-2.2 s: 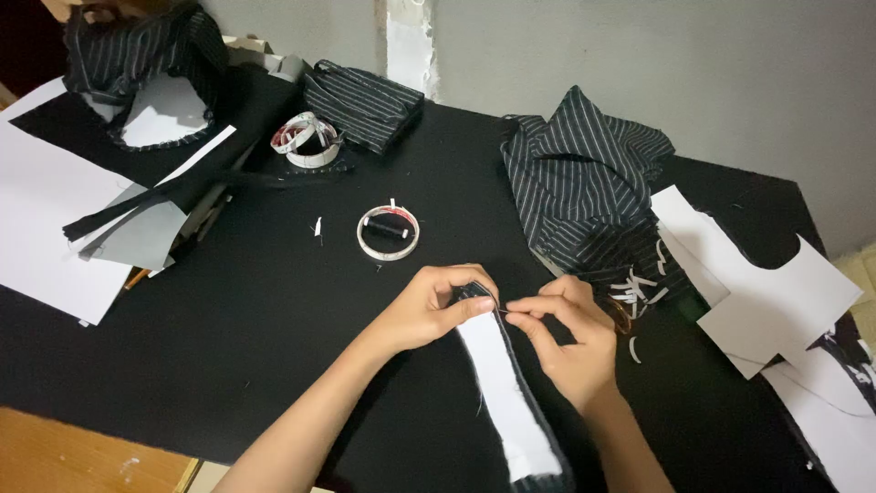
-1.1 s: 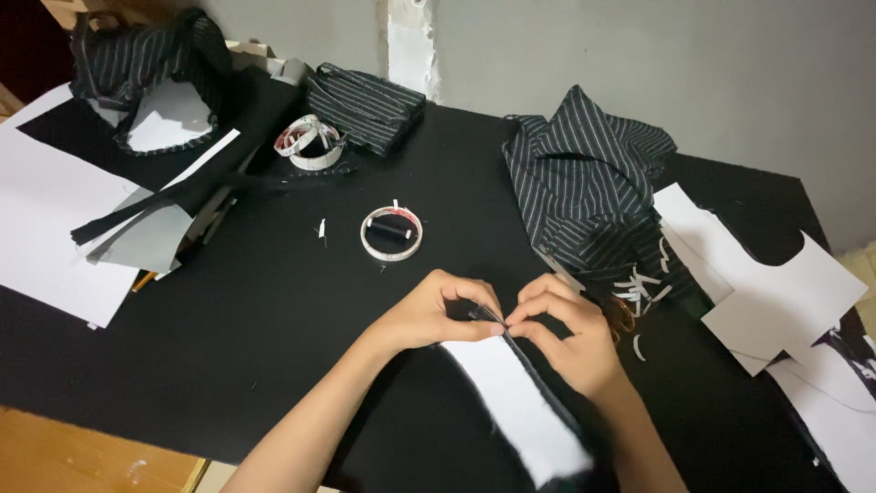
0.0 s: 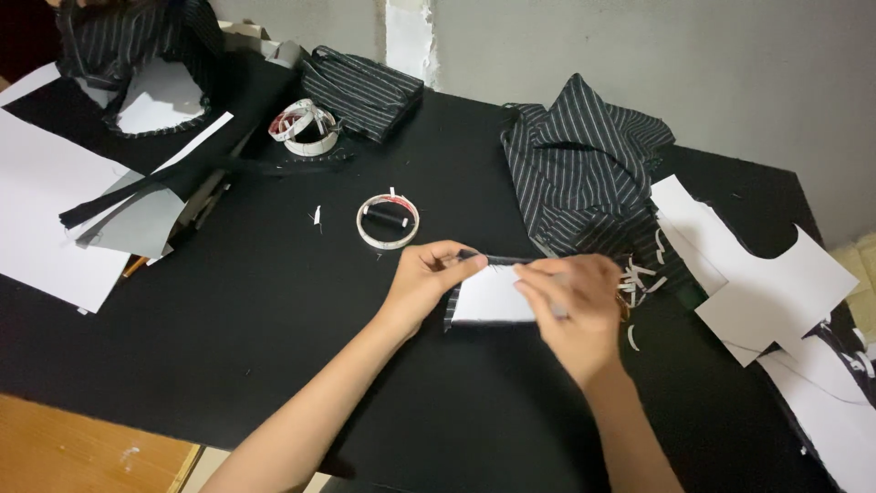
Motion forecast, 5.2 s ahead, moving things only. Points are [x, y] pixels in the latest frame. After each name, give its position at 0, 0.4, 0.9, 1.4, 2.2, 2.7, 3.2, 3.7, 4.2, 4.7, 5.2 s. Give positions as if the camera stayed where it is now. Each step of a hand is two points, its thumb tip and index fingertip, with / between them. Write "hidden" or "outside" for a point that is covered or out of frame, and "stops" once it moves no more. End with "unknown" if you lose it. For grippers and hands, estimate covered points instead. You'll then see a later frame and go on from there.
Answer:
pinstriped fabric piece with white backing: [498, 293] [493, 309] [463, 240] [499, 303] [523, 307] [510, 299] [527, 285] [529, 271] [539, 270] [521, 268] [506, 319]
sewing needle with black thread: hidden hidden hidden [511, 276] [512, 275] [512, 275] [501, 271] [507, 271] [504, 267] [491, 247] [473, 242]
left hand: [484, 264]/[482, 260] [487, 278]/[484, 267] [424, 218]/[417, 219] [487, 264]/[480, 256] [477, 274]/[482, 265] [482, 276]/[480, 261] [492, 276]/[489, 260] [498, 283]/[505, 274] [497, 275]/[503, 268] [485, 261]/[492, 259] [464, 239]/[465, 245]
right hand: [514, 281]/[516, 274] [503, 288]/[502, 292] [701, 243]/[697, 249] [510, 290]/[511, 288] [707, 260]/[708, 252] [528, 276]/[525, 266] [511, 283]/[503, 273] [514, 280]/[505, 273] [510, 284]/[507, 274] [535, 275]/[520, 268] [556, 274]/[517, 269]

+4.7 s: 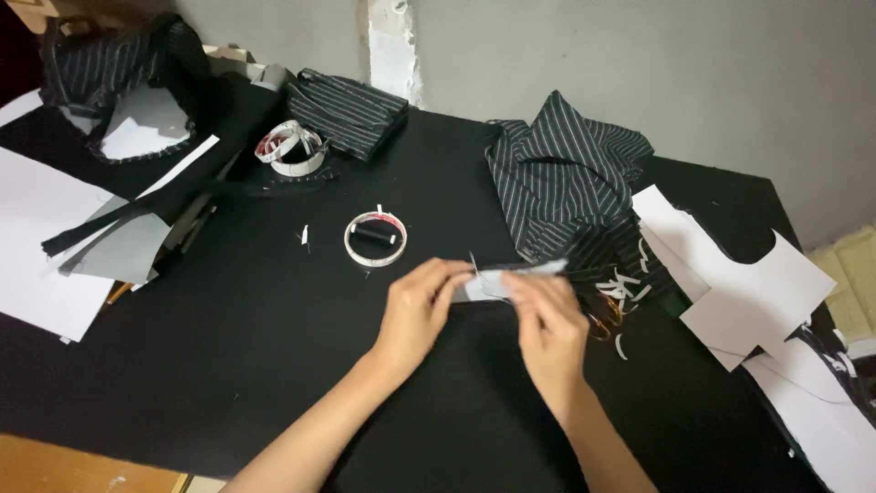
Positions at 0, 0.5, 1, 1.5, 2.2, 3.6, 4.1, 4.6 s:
pinstriped fabric piece with white backing: [504, 282] [491, 334] [496, 374] [499, 337] [493, 377] [470, 399] [499, 414] [488, 317]
sewing needle with black thread: [474, 263] [456, 258] [487, 295] [489, 297] [492, 302] [492, 325] [498, 333] [481, 278]
left hand: [469, 276]/[475, 274] [447, 255]/[448, 262] [484, 295]/[483, 295] [457, 267]/[459, 270] [480, 292]/[488, 299] [485, 318]/[493, 320] [496, 334]/[499, 327] [478, 284]/[477, 279]
right hand: [518, 289]/[503, 282] [539, 287]/[501, 283] [496, 301]/[484, 290] [678, 269]/[671, 278] [504, 297]/[502, 296] [503, 308]/[502, 321] [496, 330]/[501, 284] [502, 294]/[503, 283]

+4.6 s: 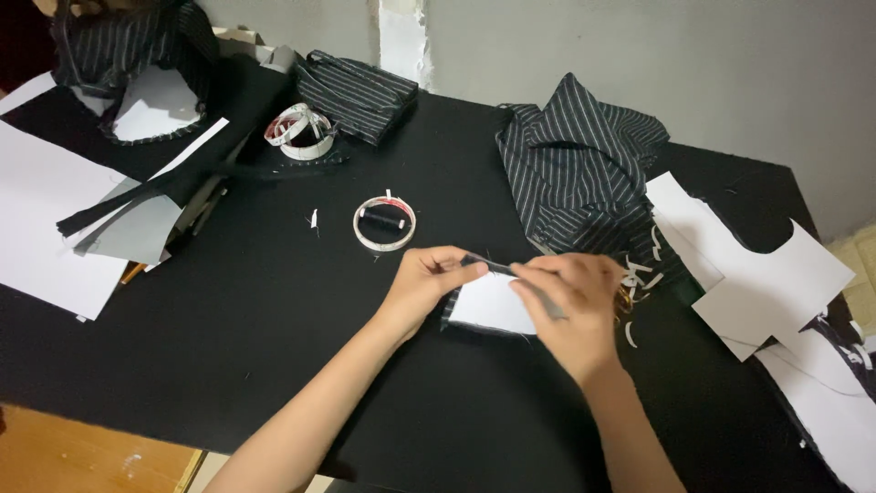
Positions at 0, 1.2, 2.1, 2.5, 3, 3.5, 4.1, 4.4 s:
pinstriped fabric piece with white backing: [497, 303] [507, 292] [512, 291] [523, 269] [518, 271] [524, 269] [500, 275] [514, 345]
sewing needle with black thread: [490, 264] [513, 271] [501, 273] [509, 279] [500, 268] [503, 274] [447, 222] [494, 270]
left hand: [488, 269]/[486, 265] [484, 268]/[481, 255] [493, 279]/[491, 262] [499, 298]/[511, 290] [491, 266]/[491, 261] [493, 271]/[495, 266] [437, 233]/[441, 234] [493, 281]/[492, 274]
right hand: [511, 280]/[513, 269] [518, 273]/[523, 261] [506, 282]/[500, 274] [516, 279]/[511, 278] [502, 283]/[503, 296] [508, 283]/[510, 306] [598, 252]/[557, 252] [503, 281]/[491, 278]

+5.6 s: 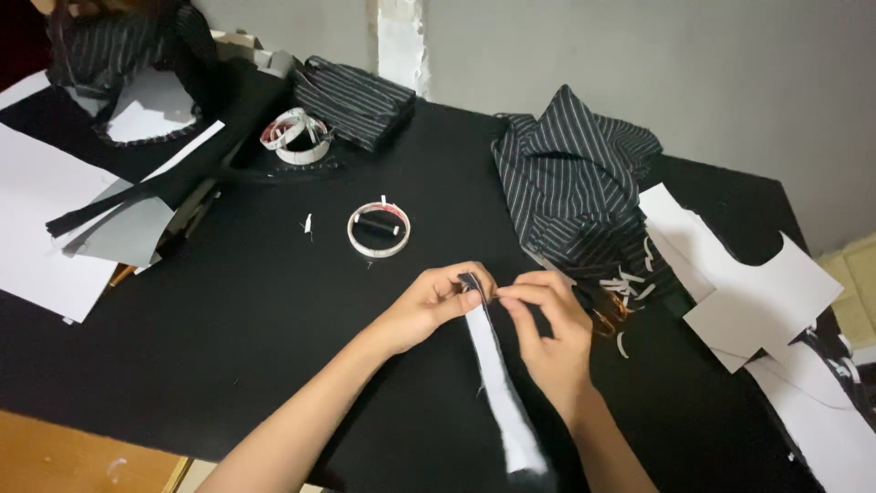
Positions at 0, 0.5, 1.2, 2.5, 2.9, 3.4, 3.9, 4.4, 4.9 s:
pinstriped fabric piece with white backing: [498, 383] [488, 388] [504, 389] [501, 313] [489, 340] [472, 261] [515, 302] stops
sewing needle with black thread: [494, 293] [489, 304] [490, 313] hidden [484, 292] [490, 286] [496, 280] stops
left hand: [482, 295]/[487, 302] [482, 300]/[485, 307] [486, 307]/[486, 309] [470, 272]/[463, 274] [488, 297]/[481, 298] [448, 241]/[446, 242] [492, 283]/[490, 270] [485, 274]/[487, 272] [484, 280]/[485, 271]
right hand: [509, 294]/[503, 291] [509, 298]/[494, 298] [501, 300]/[494, 310] [563, 274]/[558, 258] [484, 289]/[480, 292] [467, 413]/[466, 413] [510, 290]/[504, 281] [501, 296]/[495, 282] [505, 292]/[496, 280]

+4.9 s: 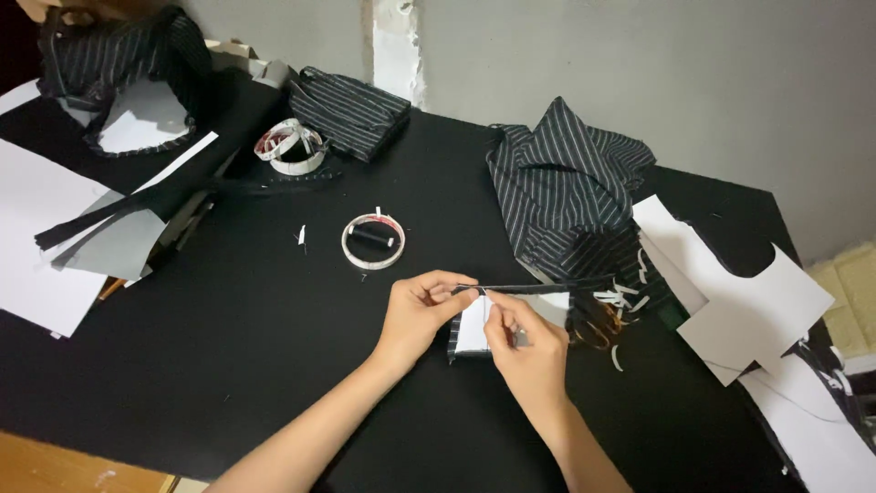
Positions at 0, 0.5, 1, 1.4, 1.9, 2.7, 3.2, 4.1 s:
pinstriped fabric piece with white backing: [504, 318] [508, 314] [512, 310] [516, 300] [512, 300] [494, 310] [506, 379] [496, 388]
sewing needle with black thread: [485, 293] [483, 294] [486, 294] [492, 300] [482, 289] [459, 257] [489, 298] [501, 301]
left hand: [477, 296]/[478, 286] [479, 300]/[474, 285] [483, 303]/[485, 287] [481, 310]/[493, 305] [475, 293]/[480, 290] [451, 265]/[452, 254] [485, 306]/[487, 293] [478, 304]/[482, 307]
right hand: [498, 308]/[488, 296] [497, 309]/[486, 298] [498, 310]/[486, 298] [498, 304]/[491, 303] [494, 305]/[487, 317] [560, 299]/[566, 289] [488, 305]/[486, 296] [506, 304]/[504, 300]

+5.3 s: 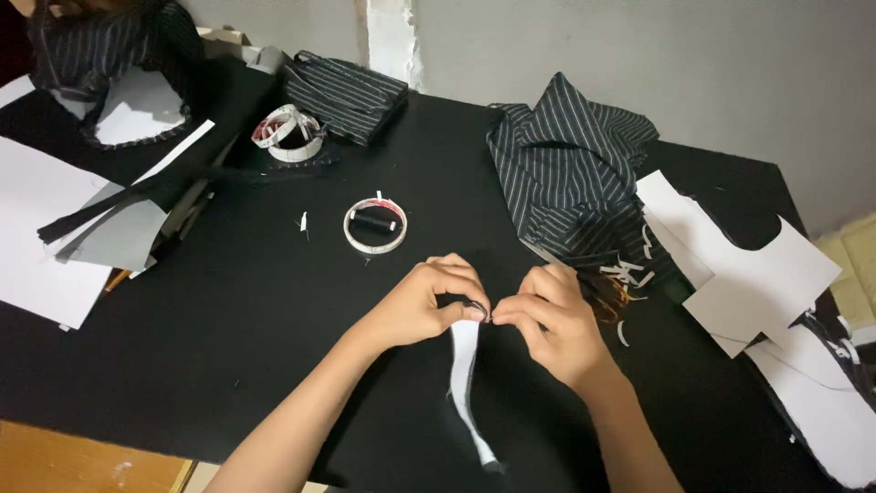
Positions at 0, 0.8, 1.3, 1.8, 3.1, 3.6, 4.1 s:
pinstriped fabric piece with white backing: [465, 379] [503, 369] [491, 323] [494, 314] [513, 287] [516, 271] [527, 263]
sewing needle with black thread: [490, 319] [487, 294] [485, 279] [489, 280] [487, 269] stops
left hand: [487, 316]/[490, 317] [484, 293]/[481, 293] [489, 281]/[485, 277] [484, 276]/[484, 275] [483, 277]/[480, 262] [481, 282]/[495, 273] [487, 281]/[489, 271]
right hand: [496, 307]/[492, 320] [534, 278]/[525, 266] [489, 284]/[486, 282] [495, 283]/[493, 284] [503, 285]/[493, 271] [503, 282]/[493, 272] [493, 282]/[490, 278]

